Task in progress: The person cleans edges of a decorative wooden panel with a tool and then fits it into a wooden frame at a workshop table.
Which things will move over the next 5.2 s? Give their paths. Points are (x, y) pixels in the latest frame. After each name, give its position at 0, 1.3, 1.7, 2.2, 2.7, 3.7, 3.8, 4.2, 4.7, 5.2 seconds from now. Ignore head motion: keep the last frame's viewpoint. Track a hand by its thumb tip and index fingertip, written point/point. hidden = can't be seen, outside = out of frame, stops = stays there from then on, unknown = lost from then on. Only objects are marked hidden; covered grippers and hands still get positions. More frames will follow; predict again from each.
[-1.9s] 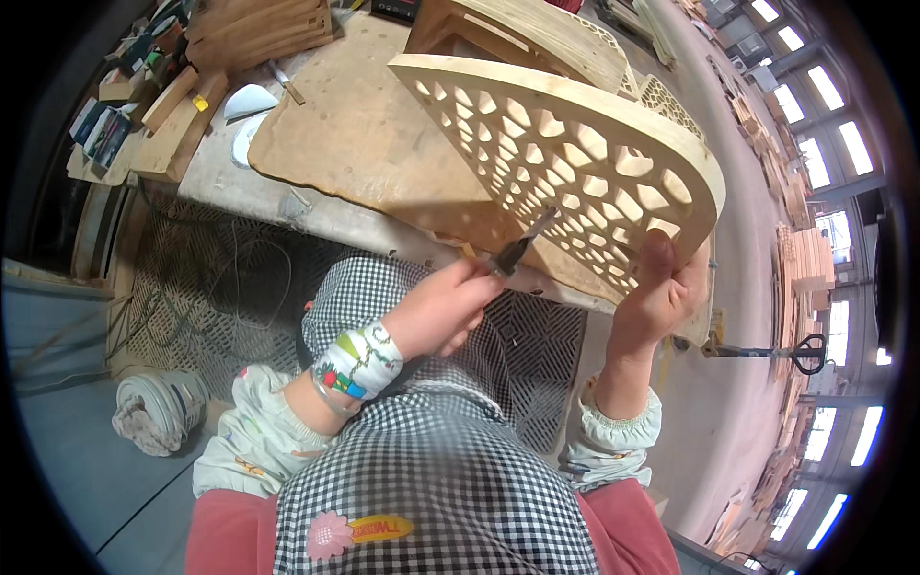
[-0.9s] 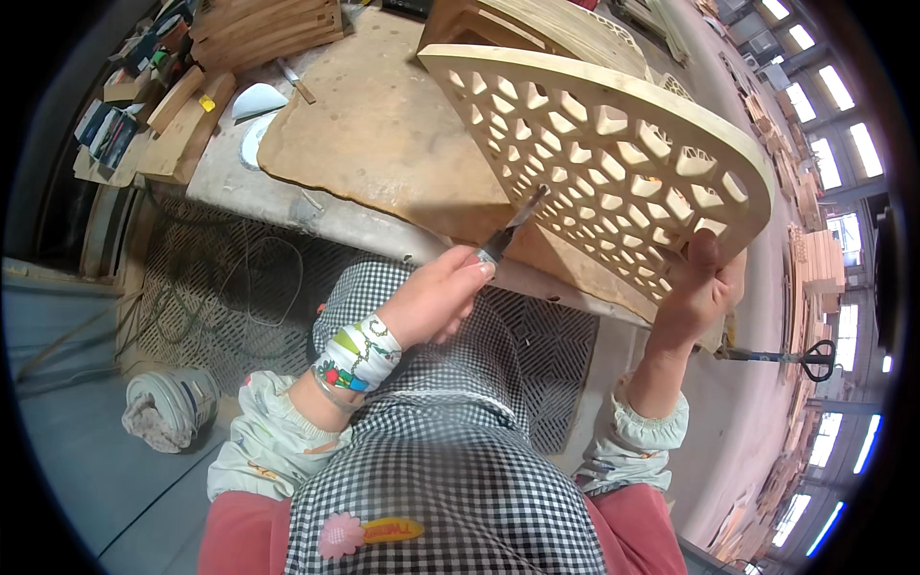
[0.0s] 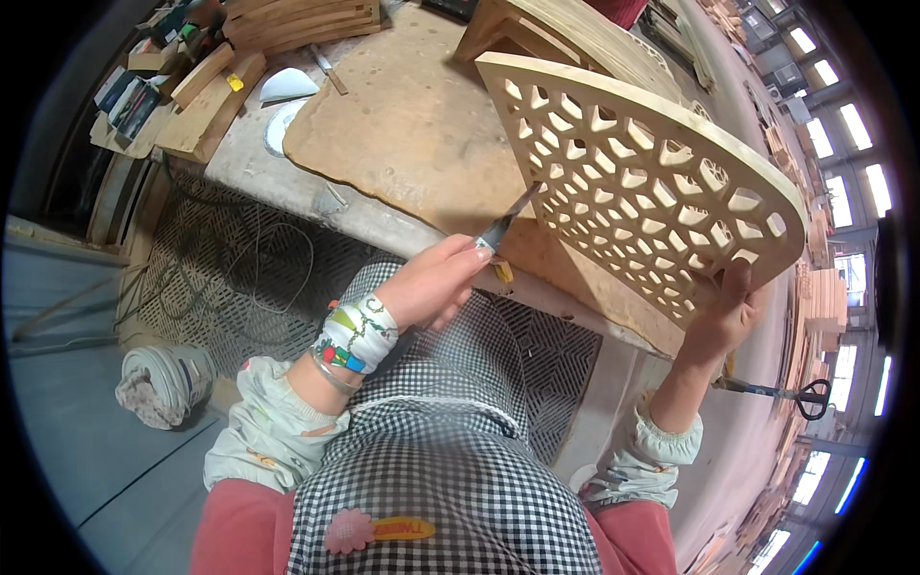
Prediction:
wooden lattice panel: (635, 191) (615, 184) (629, 184) (610, 185) (599, 199) (582, 215) (583, 211) (594, 195) (574, 214) (584, 215)
handheld pneumatic sanding tool: (490, 239) (485, 240) (483, 252) (478, 255) (515, 264) (495, 271) (494, 266) (487, 343) (516, 317) (484, 400)
left hand: (483, 248)/(478, 271) (475, 256)/(473, 274) (472, 271)/(477, 281) (468, 272)/(470, 289) (503, 283)/(509, 291) (475, 295)/(480, 312) (476, 293)/(479, 310) (462, 376)/(480, 361) (495, 352)/(504, 348) (457, 457)/(466, 377)
right hand: (745, 258)/(733, 241) (737, 252)/(727, 236) (746, 264)/(738, 242) (727, 258)/(727, 236) (719, 272)/(718, 247) (679, 286)/(696, 258) (677, 282)/(694, 254) (686, 270)/(700, 249) (655, 278)/(672, 275) (662, 283)/(682, 272)

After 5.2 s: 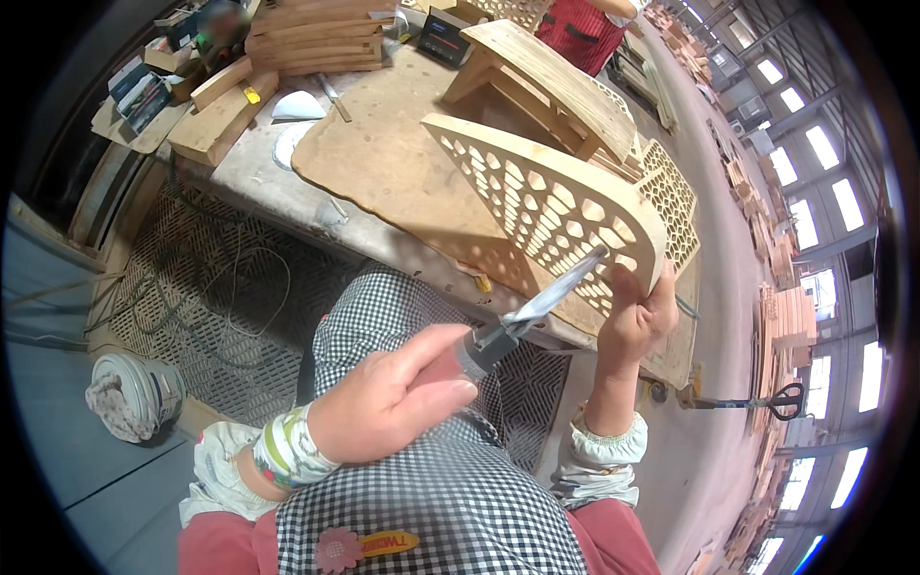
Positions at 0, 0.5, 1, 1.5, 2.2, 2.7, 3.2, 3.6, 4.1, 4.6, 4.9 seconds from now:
wooden lattice panel: (553, 213) (510, 219) (500, 219) (505, 221) (510, 224) (518, 230) (529, 240) (554, 202) (563, 189) (565, 213) (567, 228)
handheld pneumatic sanding tool: (486, 346) (402, 279) (400, 255) (426, 241) (423, 201) (443, 184) (433, 238) (374, 297) (430, 307) (479, 308) (501, 304)
left hand: (468, 395)/(468, 334) (394, 330)/(370, 268) (398, 296)/(375, 255) (423, 284)/(399, 249) (415, 245)/(390, 228) (436, 219)/(407, 201) (432, 268)/(412, 253) (385, 335)/(380, 314) (427, 360)/(416, 302) (473, 340)/(480, 324) (493, 319)/(496, 330)
right hand: (616, 259)/(631, 251) (559, 214)/(593, 228) (542, 206)/(561, 207) (534, 222)/(555, 217) (532, 195)/(554, 197) (539, 190)/(564, 193) (552, 210)/(580, 217) (625, 198)/(624, 177) (654, 232)/(656, 219) (662, 292)/(666, 259) (649, 314)/(660, 289)

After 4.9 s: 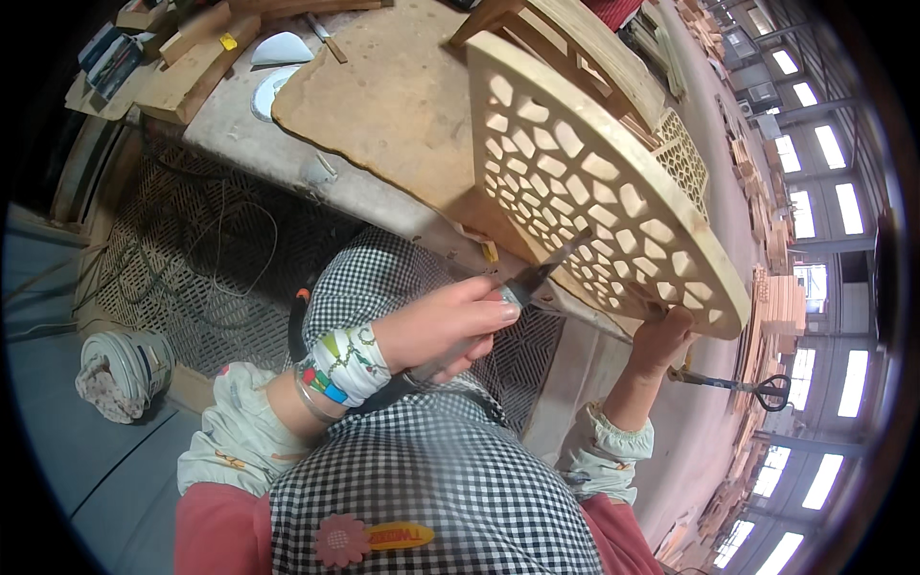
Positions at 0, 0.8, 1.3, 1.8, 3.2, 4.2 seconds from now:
wooden lattice panel: (589, 198) (596, 178) (602, 167) (589, 164) (592, 196) (610, 198)
handheld pneumatic sanding tool: (519, 289) (446, 301) (475, 241) (450, 267) (529, 288) (561, 308)
left hand: (510, 309)/(510, 317) (448, 339)/(442, 309) (480, 259)/(475, 262) (457, 297)/(448, 282) (521, 309)/(521, 309) (549, 335)/(543, 329)
right hand: (672, 307)/(681, 278) (704, 277)/(705, 241) (714, 253)/(707, 219) (695, 238)/(688, 210) (665, 243)/(670, 229) (673, 234)/(679, 222)

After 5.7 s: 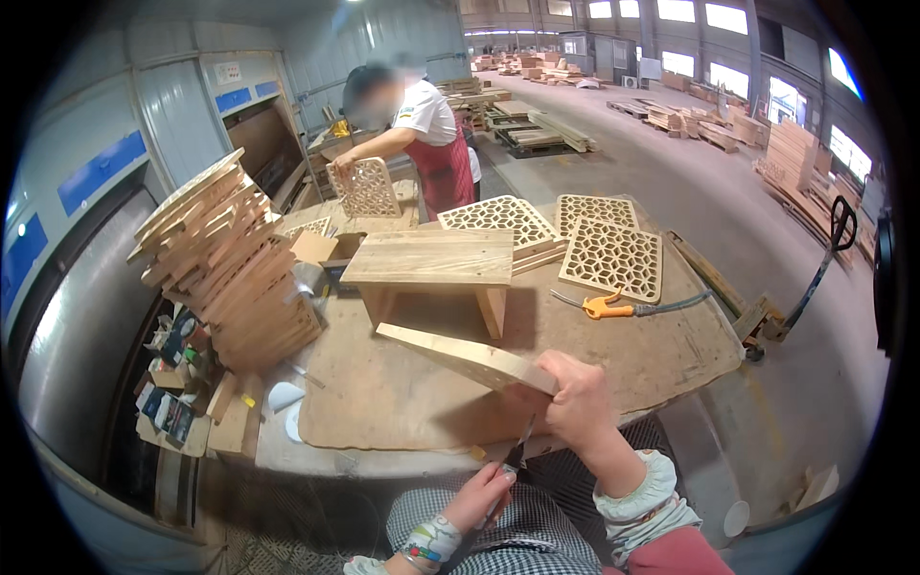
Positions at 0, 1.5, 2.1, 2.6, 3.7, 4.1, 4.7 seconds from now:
wooden lattice panel: (474, 374) (568, 368) (593, 354) (586, 363) (595, 368) (592, 372) (574, 416)
handheld pneumatic sanding tool: (512, 463) (492, 486) (459, 467) stops
left hand: (513, 476)/(514, 475) (497, 498)/(484, 481) (470, 488)/(456, 483) stops
right hand: (512, 384)/(535, 377) (609, 399)/(624, 389) (643, 397)/(644, 393) (641, 403)/(643, 397) (657, 402)/(650, 398) (649, 408)/(646, 399) (616, 446)/(628, 429)

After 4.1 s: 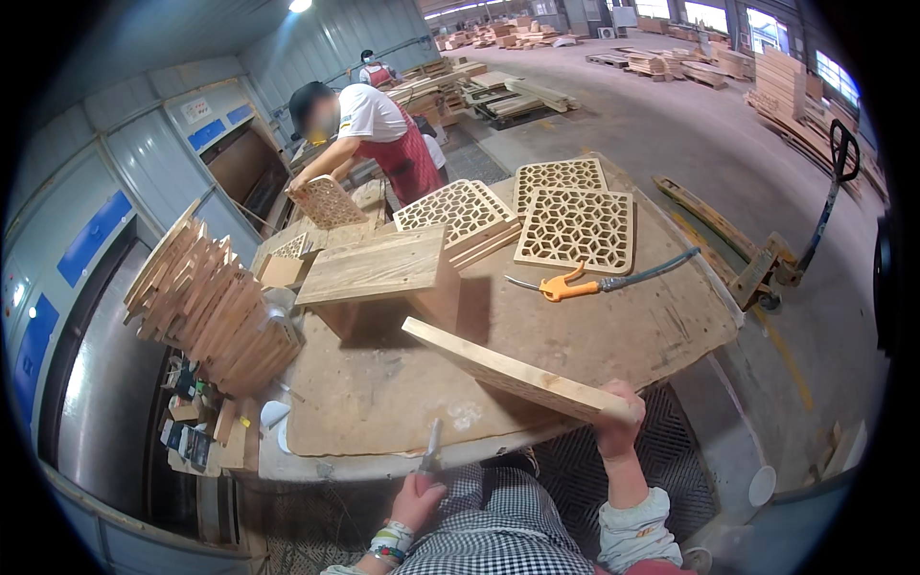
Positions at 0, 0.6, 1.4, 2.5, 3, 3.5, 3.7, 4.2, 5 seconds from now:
wooden lattice panel: (520, 375) (497, 425) (498, 450) (501, 408) (508, 401) (513, 400) (515, 401) (509, 405) (524, 392)
handheld pneumatic sanding tool: (428, 466) (424, 470) (308, 478) (384, 482) stops
left hand: (442, 487)/(426, 479) (441, 489)/(427, 479) (332, 504)/(321, 493) (393, 507)/(399, 507) (389, 508)/(391, 506) (389, 508)/(392, 505) (389, 508)/(392, 504) (387, 509)/(389, 505) (394, 506)/(395, 501)
right hand: (588, 416)/(595, 399) (553, 455)/(567, 437) (537, 477)/(548, 459) (579, 416)/(581, 416) (579, 414)/(584, 410) (580, 415)/(588, 408) (580, 416)/(590, 408) (580, 413)/(585, 412) (590, 406)/(592, 399)

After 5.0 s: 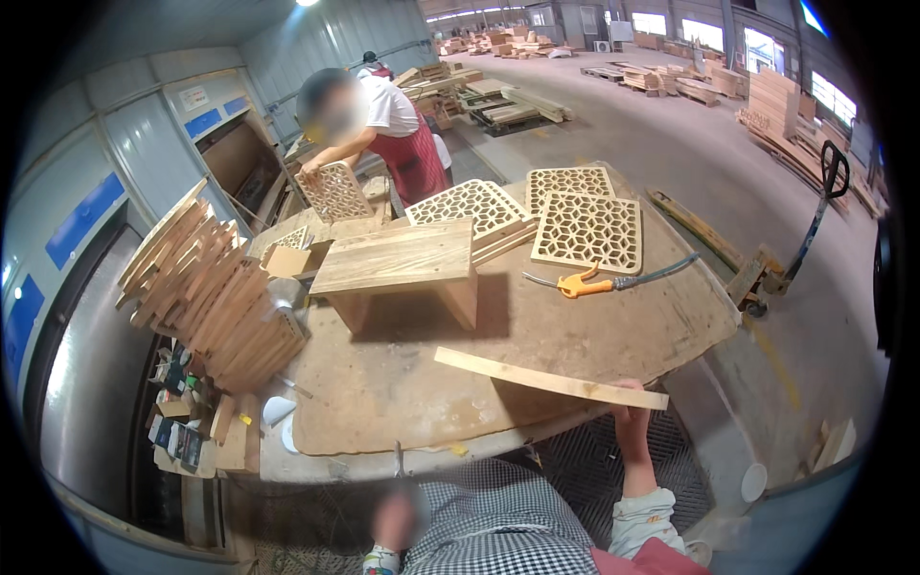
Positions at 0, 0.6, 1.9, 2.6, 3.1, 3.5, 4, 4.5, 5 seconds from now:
wooden lattice panel: (549, 382) (560, 375) (494, 345) (476, 370) (461, 394) (469, 373) (465, 383) (447, 384) (436, 378)
handheld pneumatic sanding tool: (401, 479) (403, 480) (413, 480) (408, 485) (402, 487) (403, 489) (400, 499) (363, 494) (318, 410)
left hand: (407, 506)/(407, 501) (410, 509)/(410, 503) (409, 509)/(417, 500) (405, 503)/(415, 500) (404, 507)/(410, 504) (404, 509)/(411, 508) (406, 519)/(408, 514) (374, 515)/(371, 511) (322, 428)/(310, 420)
right hand: (613, 393)/(614, 388) (614, 394)/(616, 386) (585, 359)/(597, 343) (505, 350)/(512, 336) (475, 420)/(471, 409) (481, 424)/(477, 407) (508, 443)/(515, 413) (490, 464)/(500, 435) (521, 409)/(517, 398)

